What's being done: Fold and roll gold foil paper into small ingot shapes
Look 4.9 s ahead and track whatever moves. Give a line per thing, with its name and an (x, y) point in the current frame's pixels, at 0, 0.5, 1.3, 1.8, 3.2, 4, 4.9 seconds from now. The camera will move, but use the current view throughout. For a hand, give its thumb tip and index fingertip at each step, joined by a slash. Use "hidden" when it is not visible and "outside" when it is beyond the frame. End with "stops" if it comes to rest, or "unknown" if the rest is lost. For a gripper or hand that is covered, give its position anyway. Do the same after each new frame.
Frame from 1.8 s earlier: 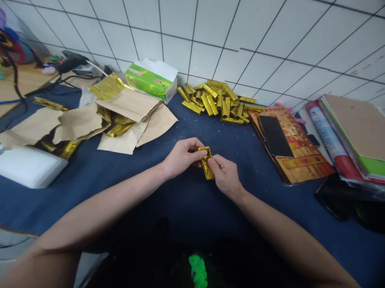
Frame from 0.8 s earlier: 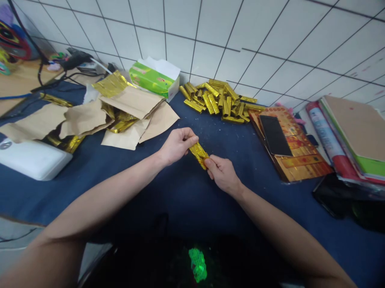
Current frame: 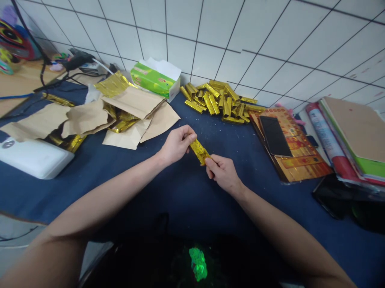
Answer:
gold foil paper strip: (200, 151) (194, 154) (195, 159) (195, 158) (194, 159) (192, 160) (191, 160)
left hand: (197, 135)/(194, 140) (185, 153)/(185, 155) (187, 163)/(192, 160) (189, 165)/(192, 162) (196, 199)/(190, 162) (196, 199)/(191, 162) (209, 209)/(208, 165)
right hand: (206, 158)/(203, 167) (206, 158)/(199, 154) (202, 162)/(198, 159) (204, 162)/(199, 162) (200, 184)/(200, 164) (198, 188)/(197, 163) (197, 193)/(197, 172)

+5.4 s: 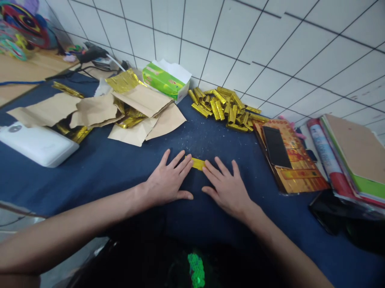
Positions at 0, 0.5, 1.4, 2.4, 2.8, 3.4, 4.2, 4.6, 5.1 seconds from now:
left hand: (194, 197)/(195, 164) (195, 209)/(194, 171) (189, 188)/(190, 162) unknown
right hand: (202, 187)/(200, 168) (200, 179)/(200, 160) (201, 184)/(202, 163) unknown

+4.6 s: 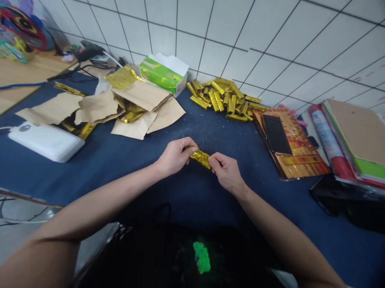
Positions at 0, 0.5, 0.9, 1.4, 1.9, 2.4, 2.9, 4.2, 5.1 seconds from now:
gold foil paper strip: (201, 158) (198, 154) (197, 148) (198, 154) (200, 156) (200, 151) (198, 150) (202, 155) (205, 148)
left hand: (195, 148)/(196, 152) (200, 142)/(199, 146) (198, 140)/(199, 137) (202, 173)/(201, 145) (203, 174)/(203, 146) (204, 175)/(202, 146) (202, 171)/(199, 141) unknown
right hand: (209, 157)/(210, 168) (202, 165)/(200, 154) (192, 178)/(196, 154) (192, 183)/(197, 158) (198, 182)/(199, 159) (192, 186)/(195, 159) (192, 185)/(195, 160) (194, 191)/(198, 166) (210, 141)/(216, 142)

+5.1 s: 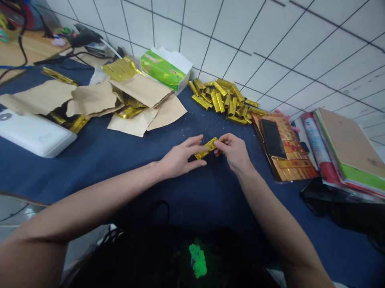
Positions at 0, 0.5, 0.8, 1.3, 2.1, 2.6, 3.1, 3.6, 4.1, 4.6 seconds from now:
gold foil paper strip: (206, 149) (203, 156) (202, 155) (198, 153) (194, 150) (202, 150) (201, 152) (199, 155) (198, 156) (195, 155)
left hand: (205, 165)/(207, 149) (202, 159)/(197, 165) (197, 151)/(193, 160) (192, 142)/(189, 152) (187, 136)/(182, 145) (192, 143)/(196, 141) (191, 147)/(194, 144) (189, 150)/(193, 145) (188, 149)/(190, 146) (194, 142)/(189, 149)
right hand: (211, 142)/(216, 143) (205, 155)/(205, 157) (210, 150)/(206, 158) (208, 151)/(204, 159) (208, 152)/(207, 166) (209, 152)/(214, 166) (210, 154)/(215, 166) (209, 155)/(214, 167) (207, 155)/(213, 168) (205, 156)/(207, 169)

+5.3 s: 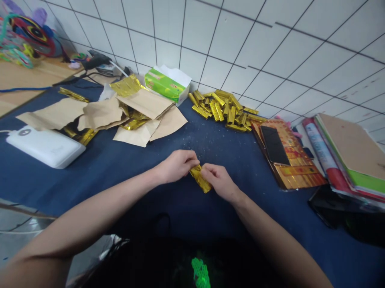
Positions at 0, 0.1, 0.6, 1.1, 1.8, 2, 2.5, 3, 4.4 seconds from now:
gold foil paper strip: (200, 178) (203, 185) (195, 167) (199, 157) (201, 165) (200, 166) (197, 163) (198, 176) (199, 176)
left hand: (197, 161)/(194, 169) (200, 166)/(197, 174) (193, 152)/(187, 161) (194, 144)/(193, 153) (195, 159)/(197, 160) (195, 158)/(195, 162) (194, 155)/(193, 162) (197, 164)/(196, 170) (197, 164)/(196, 172)
right hand: (200, 169)/(203, 180) (197, 172)/(205, 183) (201, 168)/(205, 182) (209, 165)/(203, 160) (206, 166)/(202, 168) (203, 168)/(201, 168) (204, 166)/(202, 175) (199, 171)/(202, 183) (198, 171)/(202, 186)

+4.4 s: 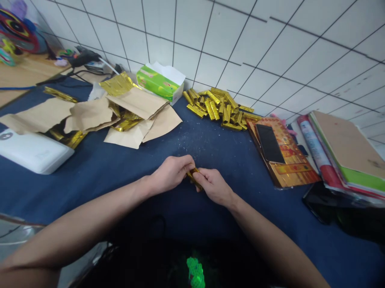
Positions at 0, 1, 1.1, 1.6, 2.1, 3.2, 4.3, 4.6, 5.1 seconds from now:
gold foil paper strip: (194, 178) (194, 159) (199, 154) (198, 162) (201, 164) (199, 161) (200, 161) (198, 162) (200, 167)
left hand: (192, 166)/(191, 173) (186, 151)/(189, 156) (189, 152)/(193, 154) (187, 165)/(191, 160) (201, 192)/(199, 160) (204, 200)/(202, 163) (203, 198)/(200, 163) (198, 197)/(196, 162) (197, 188)/(199, 159)
right hand: (192, 173)/(197, 187) (201, 163)/(198, 171) (207, 159)/(201, 157) (207, 170)/(202, 160) (205, 174)/(202, 159) (199, 188)/(202, 163) (198, 191)/(200, 165) (199, 190)/(201, 165) (195, 207)/(198, 180)

